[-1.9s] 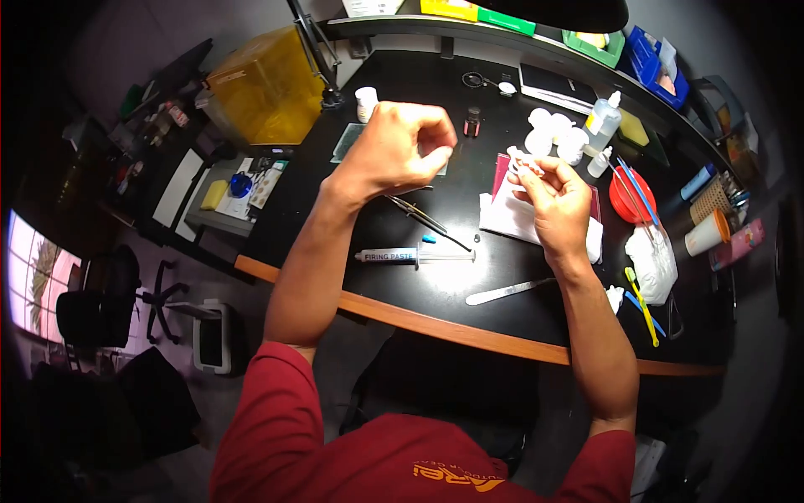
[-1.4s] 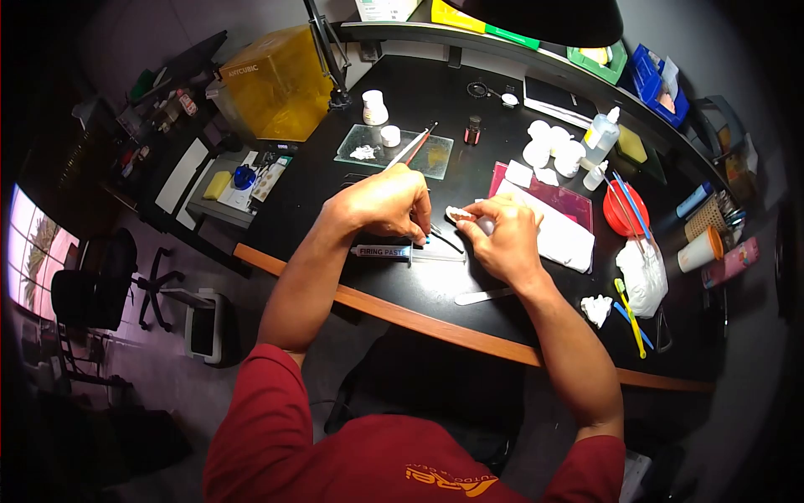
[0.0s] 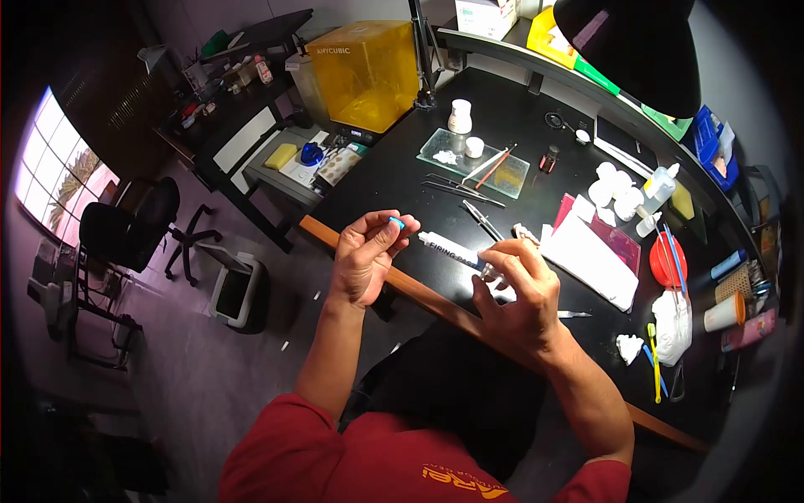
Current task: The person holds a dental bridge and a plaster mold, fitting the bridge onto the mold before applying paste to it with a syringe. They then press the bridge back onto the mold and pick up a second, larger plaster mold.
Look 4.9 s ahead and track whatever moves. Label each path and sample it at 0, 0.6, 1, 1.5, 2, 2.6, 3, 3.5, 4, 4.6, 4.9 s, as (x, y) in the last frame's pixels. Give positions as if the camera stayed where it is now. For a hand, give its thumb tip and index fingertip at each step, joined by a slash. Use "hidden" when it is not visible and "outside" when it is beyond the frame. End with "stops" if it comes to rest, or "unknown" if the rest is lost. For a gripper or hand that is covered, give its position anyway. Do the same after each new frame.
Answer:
firing paste syringe: (475, 260) (473, 259) (464, 278) (460, 276) (455, 262) (458, 242) (457, 244) (452, 241) (450, 238) (448, 238) (419, 221)
small blue syringe cap: (397, 223) (418, 236) (418, 253) (416, 247) (422, 233) (428, 218) (429, 218) (418, 212) (407, 206) (388, 195) (379, 190)
small crumpled white tissue: (629, 348) (629, 348) (629, 348) (629, 348) (629, 348) (629, 348) (623, 345) (592, 310) (529, 257) (523, 280) (464, 267)
left hand: (392, 225)/(396, 215) (408, 235)/(412, 232) (414, 253)/(417, 246) (431, 273)/(448, 251) (430, 245)/(437, 239) (449, 241)/(463, 208) (447, 237)/(455, 207) (433, 235)/(441, 210) (429, 233)/(436, 212) (419, 227)/(428, 211) (413, 228)/(426, 210)
right hand: (481, 279)/(486, 257) (482, 280)/(486, 257) (481, 271)/(467, 284) (478, 276)/(469, 283) (520, 254)/(523, 265) (665, 233)/(667, 227) (623, 353)/(628, 343) (603, 320)/(597, 313) (541, 262)/(537, 260) (525, 289)/(529, 289) (469, 272)/(471, 269)

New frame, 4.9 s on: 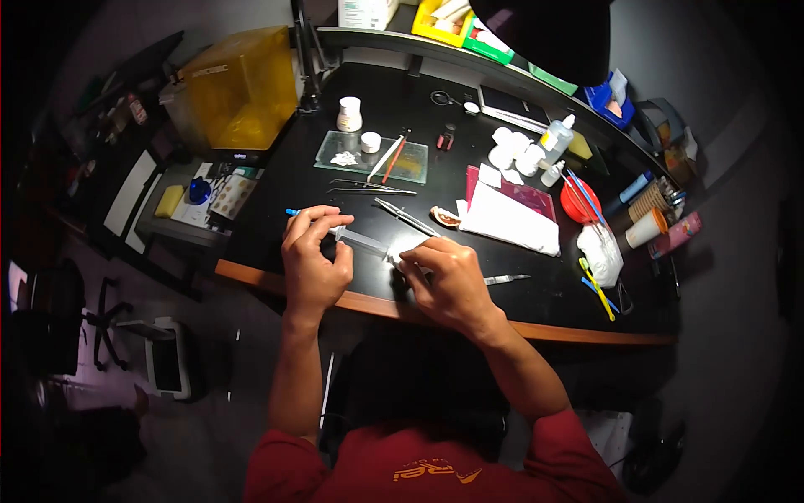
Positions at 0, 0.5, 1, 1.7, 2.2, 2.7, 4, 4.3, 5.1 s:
small plaster dental mold with bridge: (445, 218) (445, 218) (446, 214) (514, 230) (509, 236) stops
small crumpled white tissue: (400, 264) (417, 270) stops
left hand: (338, 241)/(347, 220) (343, 239)/(347, 221) (356, 233)/(363, 218) (504, 235)/(508, 207) (502, 236)/(508, 219) stops
right hand: (408, 269)/(409, 265) (504, 257)/(503, 247) (453, 223)/(454, 205) (523, 231)/(522, 221) (517, 239)/(523, 226) (519, 238)/(525, 228) (520, 237)/(519, 222) stops

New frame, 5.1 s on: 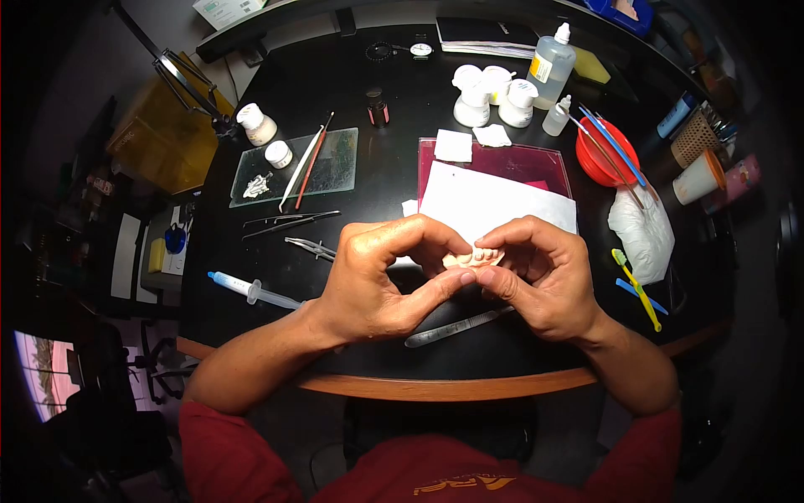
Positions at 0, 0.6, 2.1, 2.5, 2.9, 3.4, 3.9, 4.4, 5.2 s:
small plaster dental mold with bridge: (474, 258) (473, 260) (472, 261) (474, 259) (474, 260) (478, 266) (490, 263) (512, 261) (515, 264)
left hand: (462, 280)/(459, 251) (463, 279)/(461, 244) (462, 286)/(461, 254) (465, 279)/(465, 237) (465, 284)/(460, 250) (465, 285)/(465, 262) (427, 332)/(402, 308) (355, 483)/(346, 480) unknown
right hand: (484, 278)/(481, 250) (484, 278)/(481, 251) (478, 279)/(482, 251) (477, 278)/(484, 250) (479, 280)/(485, 252) (480, 281)/(475, 245) (490, 271)/(487, 254) (504, 270)/(509, 259) (506, 275)/(516, 264)

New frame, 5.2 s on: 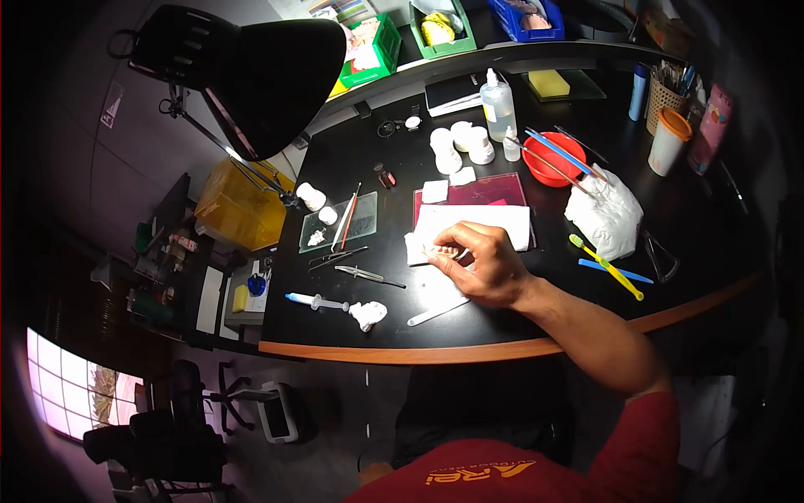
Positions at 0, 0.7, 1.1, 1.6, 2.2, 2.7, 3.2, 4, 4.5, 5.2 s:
right hand: (434, 258)/(444, 252) (433, 261)/(440, 252) (433, 262)/(440, 253) (434, 263)/(439, 252) (434, 261)/(440, 252) (432, 266)/(436, 256) (432, 261)/(438, 250) (438, 249)/(440, 239) stops

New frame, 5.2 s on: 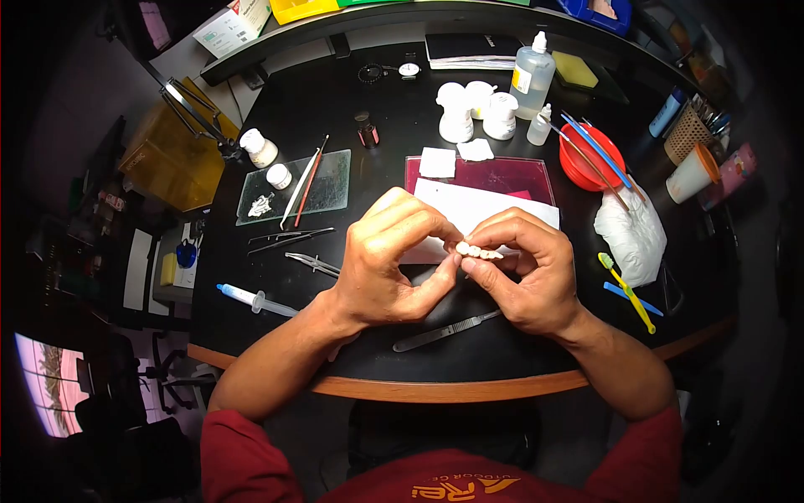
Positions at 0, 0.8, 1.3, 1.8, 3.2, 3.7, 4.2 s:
small plaster dental mold with bridge: (477, 251) (468, 251) (467, 247) (471, 251) (460, 248) (465, 246) (479, 245)
left hand: (447, 256)/(453, 242) (449, 257)/(444, 246) (449, 255)/(446, 242) (451, 255)/(449, 243) (454, 257)/(454, 221) (458, 258)/(456, 227) (462, 252)/(464, 233)

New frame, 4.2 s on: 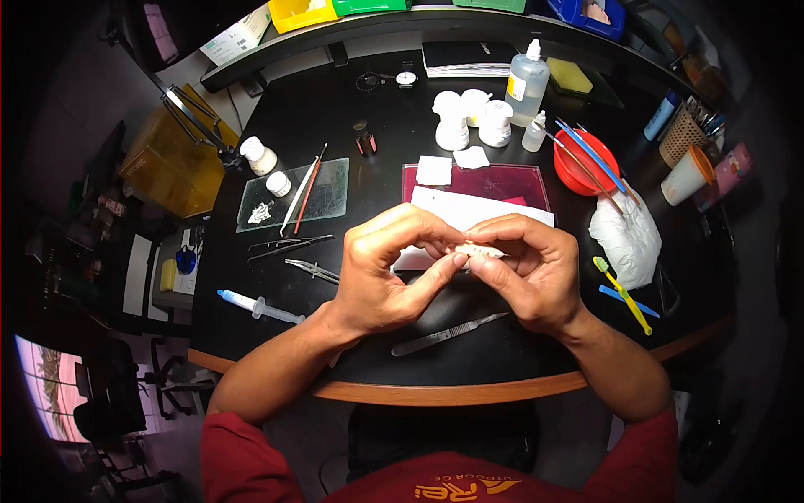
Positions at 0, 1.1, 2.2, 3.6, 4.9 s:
left hand: (457, 258)/(459, 239) (464, 265)/(461, 241) (446, 259)/(443, 260) (441, 254)/(449, 253) (446, 257)/(452, 243)
right hand: (478, 261)/(473, 241) (483, 253)/(469, 227) (468, 264)/(455, 240) (474, 255)/(461, 235) (476, 254)/(467, 243)

